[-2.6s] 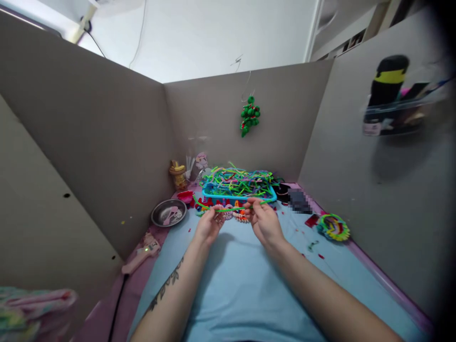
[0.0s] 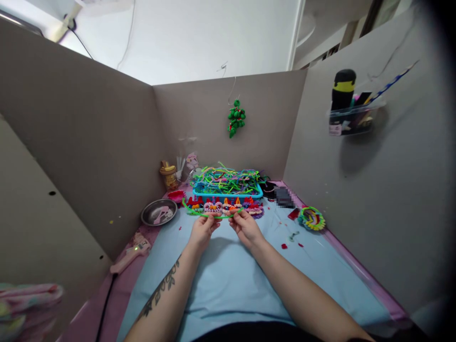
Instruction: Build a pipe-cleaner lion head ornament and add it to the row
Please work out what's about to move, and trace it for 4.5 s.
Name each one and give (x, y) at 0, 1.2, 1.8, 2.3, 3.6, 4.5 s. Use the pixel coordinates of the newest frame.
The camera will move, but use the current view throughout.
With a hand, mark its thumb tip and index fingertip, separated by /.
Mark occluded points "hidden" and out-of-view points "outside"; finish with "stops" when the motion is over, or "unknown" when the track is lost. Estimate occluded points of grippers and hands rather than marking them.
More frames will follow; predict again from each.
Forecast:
green pipe cleaner: (222, 217) (224, 237) (229, 240) (230, 242) (223, 229) (226, 234)
left hand: (214, 216)/(216, 215) (217, 220)/(218, 219) (225, 227)/(227, 227) (226, 226)/(227, 230) (214, 216)/(214, 221) (220, 220)/(219, 225)
right hand: (234, 214)/(234, 212) (229, 221)/(229, 221) (227, 224)/(228, 226) (227, 222)/(231, 227) (233, 214)/(230, 213) (231, 216)/(233, 222)

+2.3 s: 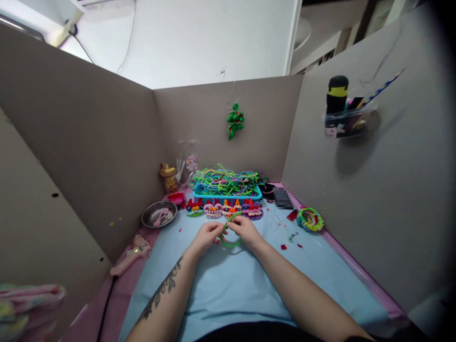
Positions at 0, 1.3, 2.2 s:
green pipe cleaner: (230, 243) (223, 231) (226, 235)
left hand: (226, 227)/(227, 232) (214, 217)/(214, 222) (220, 222)/(219, 226)
right hand: (227, 223)/(230, 228) (233, 215)/(230, 214) (231, 218)/(233, 224)

